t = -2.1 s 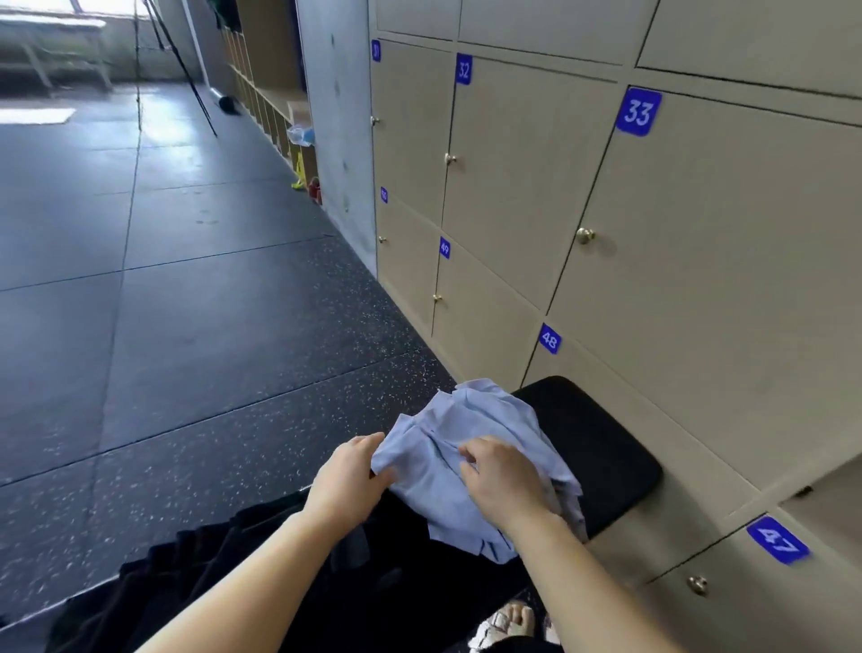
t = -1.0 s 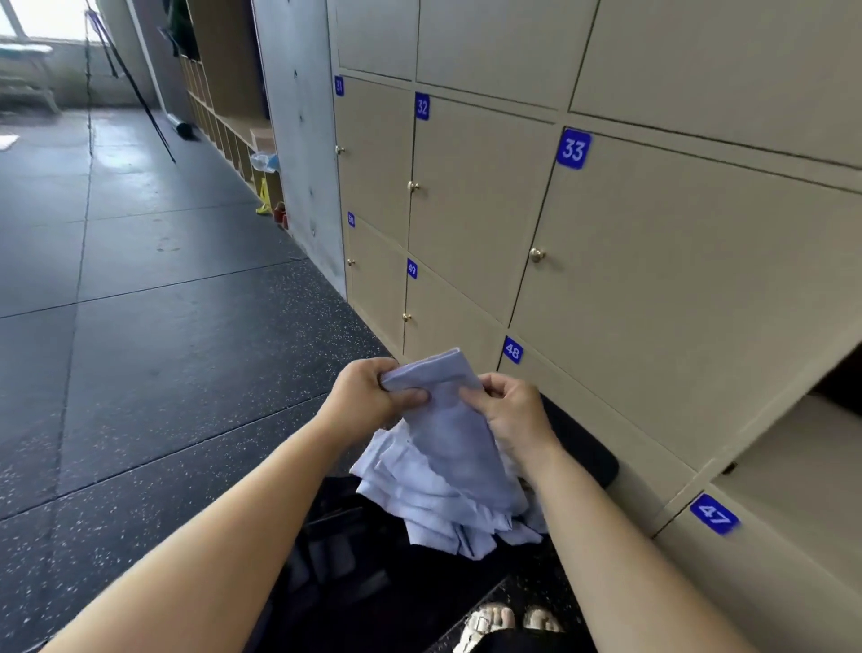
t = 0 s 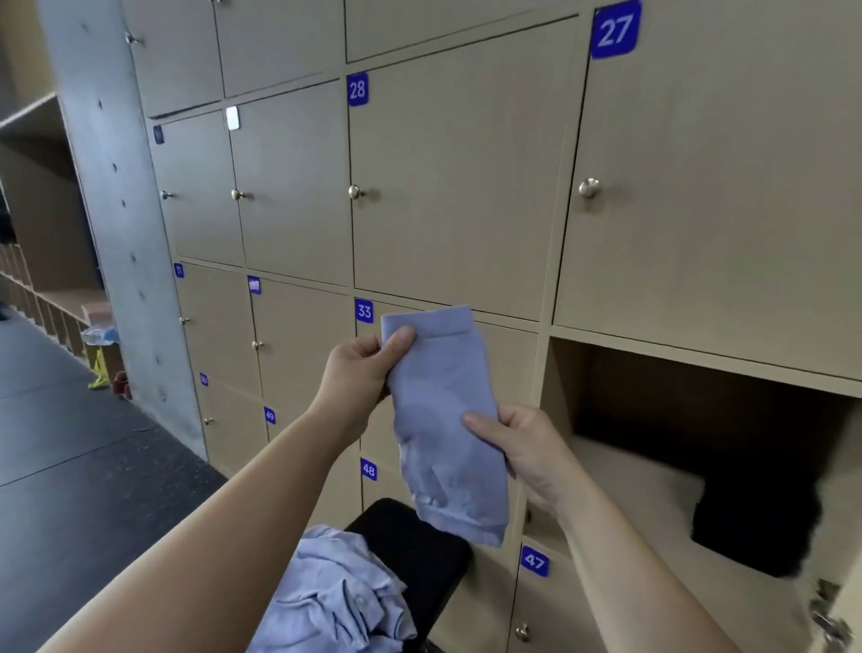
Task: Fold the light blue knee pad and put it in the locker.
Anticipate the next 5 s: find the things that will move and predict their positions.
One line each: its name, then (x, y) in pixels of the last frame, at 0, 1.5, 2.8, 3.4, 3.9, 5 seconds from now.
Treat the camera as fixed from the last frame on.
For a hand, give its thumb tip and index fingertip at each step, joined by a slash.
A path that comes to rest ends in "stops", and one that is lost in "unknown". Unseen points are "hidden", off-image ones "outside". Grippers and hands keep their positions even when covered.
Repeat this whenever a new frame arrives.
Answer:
light blue knee pad: (446, 424) (488, 397) (600, 532) (635, 565) (636, 570) (653, 557)
left hand: (414, 323)/(407, 360) (461, 350)/(447, 370) (576, 483)/(573, 523) (612, 534)/(608, 536) (616, 540)/(611, 532) (558, 519)/(550, 495)
right hand: (462, 415)/(456, 427) (523, 348)/(533, 364) (633, 534)/(641, 551) (673, 557)/(673, 558) (676, 568)/(679, 552) (594, 527)/(598, 502)

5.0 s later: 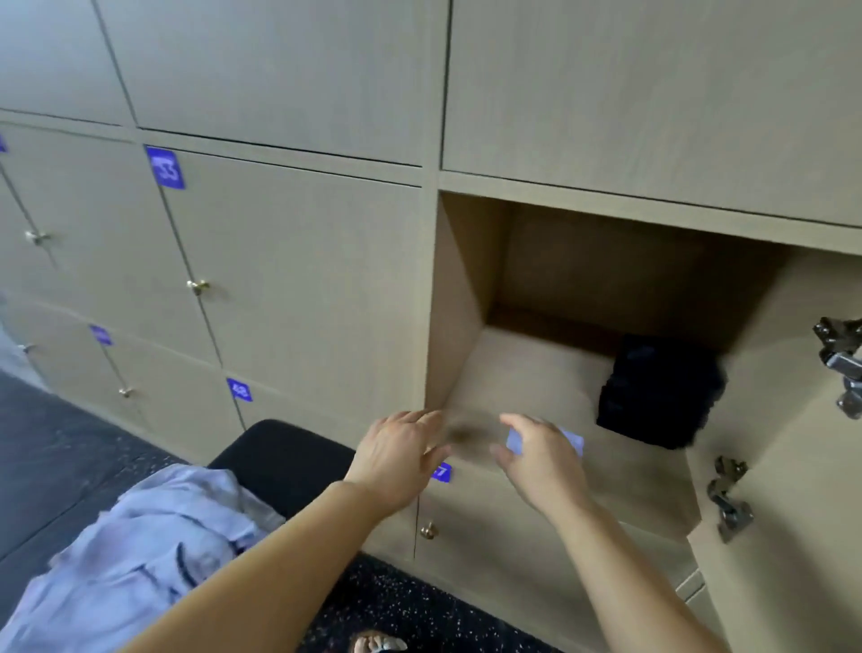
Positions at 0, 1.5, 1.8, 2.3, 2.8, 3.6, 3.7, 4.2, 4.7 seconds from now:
light blue knee pad: hidden (108, 559) (108, 517) (70, 453) (100, 422) (180, 423) (187, 410) (246, 351) (317, 440)
left hand: (451, 439)/(444, 408) (82, 557)/(67, 553) (71, 518)/(67, 511) (53, 404)/(65, 400) (26, 284)/(50, 288) (105, 349)/(117, 380) (107, 325)/(130, 349) (181, 286)/(173, 300) (331, 352)/(284, 389)
right hand: (495, 439)/(501, 408) (140, 523)/(139, 518) (141, 488)/(142, 477) (126, 401)/(132, 402) (134, 429)/(146, 411) (252, 349)/(289, 371) (266, 326)/(302, 350) (297, 265)/(331, 285) (313, 379)/(351, 346)

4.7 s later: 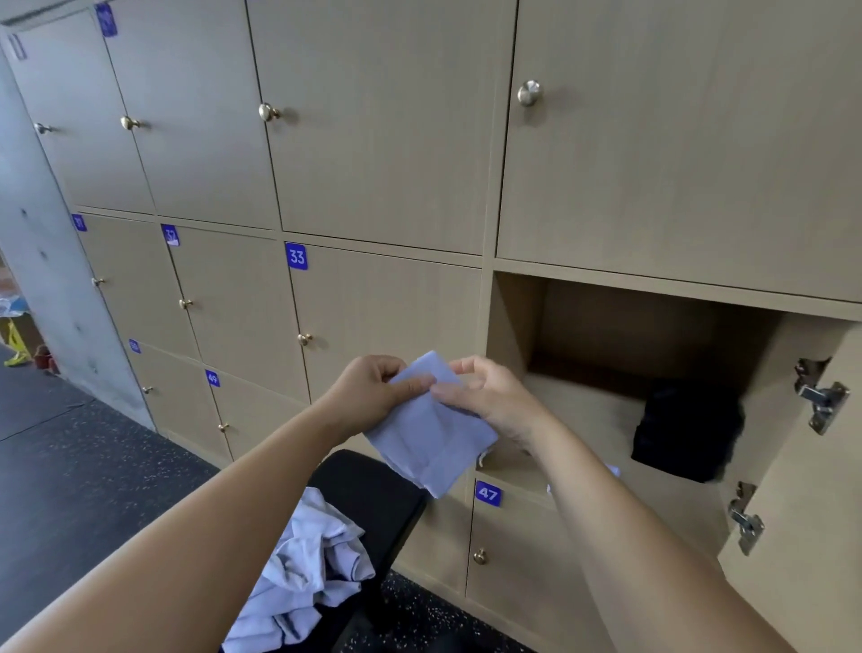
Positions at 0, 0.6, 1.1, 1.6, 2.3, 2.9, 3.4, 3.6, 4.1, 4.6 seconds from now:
light blue knee pad: (430, 428) (501, 428) (553, 467) (589, 453) (589, 470) stops
left hand: (434, 376)/(402, 401) (461, 394)/(454, 422) (512, 447)/(513, 471) (561, 441)/(556, 450) (565, 460)/(562, 460) (575, 484)/(562, 462) (566, 464)/(562, 441) (548, 446)/(542, 423) (380, 481)/(371, 447) (226, 554)/(220, 522)
right hand: (426, 391)/(442, 375) (534, 404)/(537, 434) (589, 462)/(600, 485) (617, 456)/(627, 472) (614, 470)/(616, 482) (612, 489)/(615, 467) (613, 478)/(617, 458) (593, 456)/(601, 434) (432, 474)/(443, 439) (313, 547)/(320, 536)

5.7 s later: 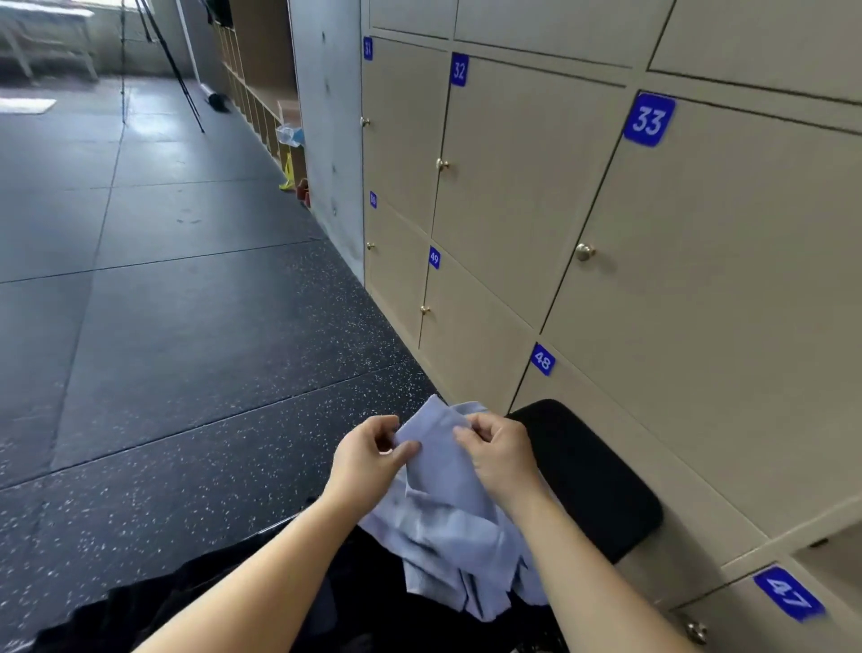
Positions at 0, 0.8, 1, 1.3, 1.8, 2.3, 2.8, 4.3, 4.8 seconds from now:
light blue knee pad: (444, 462) outside outside outside outside outside outside outside outside
left hand: (416, 447)/(407, 434) outside/(849, 238) outside outside outside outside unknown
right hand: (457, 431)/(458, 445) outside outside outside unknown

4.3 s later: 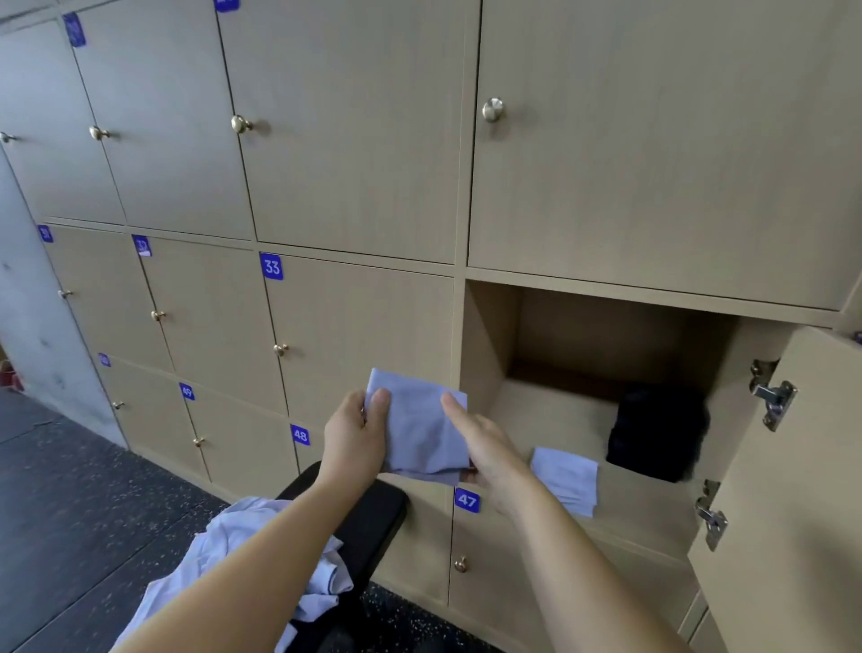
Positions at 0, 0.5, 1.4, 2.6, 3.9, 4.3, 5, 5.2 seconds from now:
light blue knee pad: (420, 427) (455, 444) (565, 456) (563, 481) (550, 474) stops
left hand: (380, 391)/(370, 423) (420, 417)/(413, 449) (541, 431)/(531, 444) (557, 474)/(540, 454) (263, 548)/(250, 513) (198, 576)/(183, 551) (231, 545)/(215, 557) (234, 547)/(216, 554)
right hand: (434, 394)/(434, 418) (487, 424)/(505, 453) (593, 453)/(592, 462) (586, 488)/(590, 468) (340, 529)/(346, 496) (268, 546)/(275, 533) (227, 523)/(231, 508) (232, 523)/(219, 502)

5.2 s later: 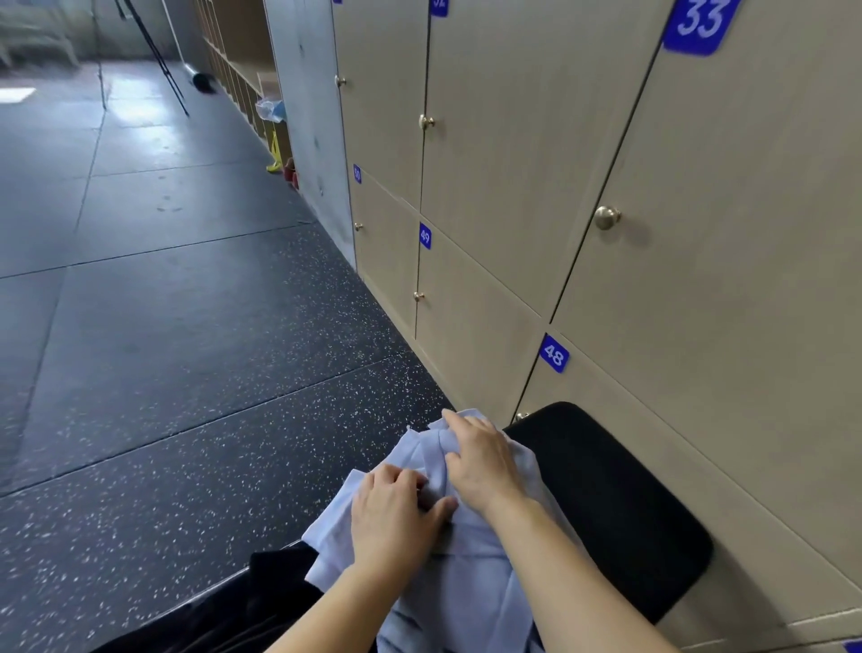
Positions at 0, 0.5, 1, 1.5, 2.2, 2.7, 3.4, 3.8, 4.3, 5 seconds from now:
light blue knee pad: (465, 525) (534, 523) hidden hidden hidden hidden hidden hidden hidden hidden
left hand: (454, 489)/(429, 478) (456, 447)/(438, 427) unknown
right hand: (456, 449)/(445, 407) (500, 428)/(517, 435) unknown

